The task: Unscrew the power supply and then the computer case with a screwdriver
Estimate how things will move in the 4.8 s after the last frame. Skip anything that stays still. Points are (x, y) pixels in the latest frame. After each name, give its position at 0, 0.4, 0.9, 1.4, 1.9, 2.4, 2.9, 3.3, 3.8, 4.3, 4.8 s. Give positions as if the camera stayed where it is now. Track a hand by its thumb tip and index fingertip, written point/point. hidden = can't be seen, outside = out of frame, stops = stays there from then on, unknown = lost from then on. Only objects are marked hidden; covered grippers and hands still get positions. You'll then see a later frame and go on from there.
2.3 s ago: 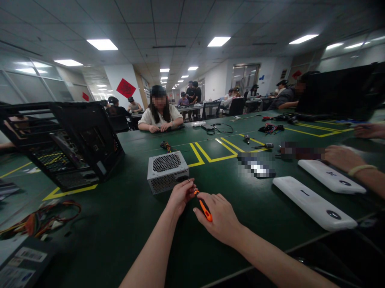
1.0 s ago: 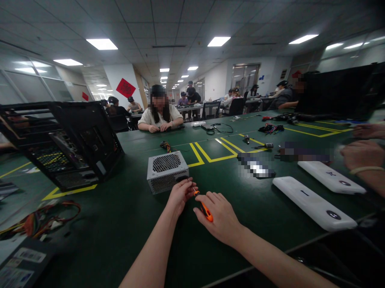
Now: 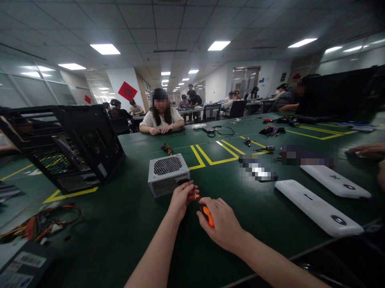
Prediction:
right hand: (201, 214)/(199, 205) (201, 213)/(199, 205) (206, 214)/(201, 213) (204, 213)/(200, 208) (204, 209)/(200, 203) stops

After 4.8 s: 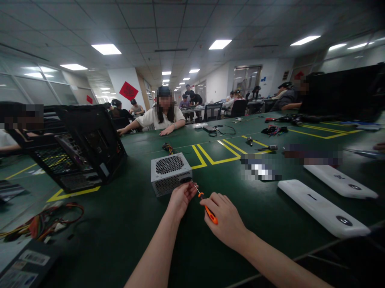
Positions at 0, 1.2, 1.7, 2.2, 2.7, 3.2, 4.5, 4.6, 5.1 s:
orange and black screwdriver: (205, 205) (206, 202) (207, 201) (207, 201) (207, 200) (207, 199) (207, 197) (206, 199) (205, 202)
left hand: (190, 184)/(192, 182) (190, 184)/(191, 182) (190, 184)/(191, 182) (189, 183)/(190, 182) (185, 181)/(189, 181) (182, 180)/(189, 181) (185, 181)/(190, 184) (189, 184)/(190, 186) (192, 187)/(194, 183)
right hand: (208, 210)/(203, 204) (207, 207)/(203, 199) (207, 206)/(205, 198) (207, 205)/(204, 197) (208, 205)/(204, 198) (207, 205)/(203, 198) (206, 201)/(204, 195) (207, 205)/(203, 198) (206, 207)/(202, 201)

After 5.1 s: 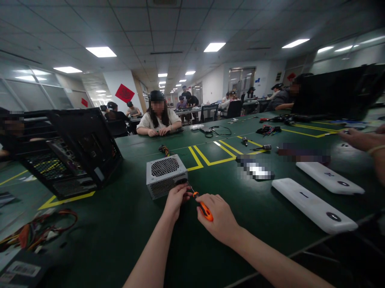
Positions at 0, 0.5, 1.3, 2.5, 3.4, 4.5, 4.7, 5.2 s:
left hand: (188, 189)/(190, 185) (183, 183)/(186, 183) (178, 181)/(185, 183) (175, 180)/(183, 183) (181, 185)/(182, 184) stops

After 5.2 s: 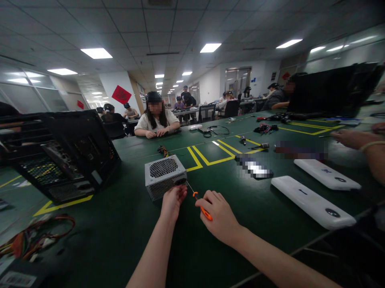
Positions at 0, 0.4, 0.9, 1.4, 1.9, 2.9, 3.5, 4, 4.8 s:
orange and black screwdriver: (200, 203) (200, 204) (200, 204) (195, 208) (195, 209) (193, 206) (193, 207) (192, 206) (189, 209)
right hand: (203, 208)/(198, 206) (203, 210)/(196, 204) (201, 208)/(198, 205) (197, 213)/(192, 209) (197, 215)/(192, 211) (196, 214)/(190, 209) (195, 214)/(190, 209) (193, 214)/(189, 209) (189, 217)/(185, 210)

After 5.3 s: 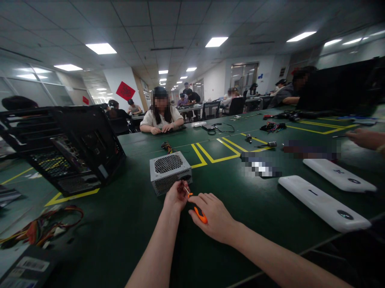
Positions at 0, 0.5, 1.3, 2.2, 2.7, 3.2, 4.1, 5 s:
orange and black screwdriver: (195, 205) (197, 206) (203, 199) (194, 163) (207, 179) (198, 195) stops
right hand: (194, 213)/(191, 206) (197, 212)/(194, 210) (204, 205)/(199, 202) (193, 162)/(190, 162) (204, 182)/(199, 177) (200, 201)/(193, 198) (195, 209)/(191, 203) (197, 204)/(192, 198)

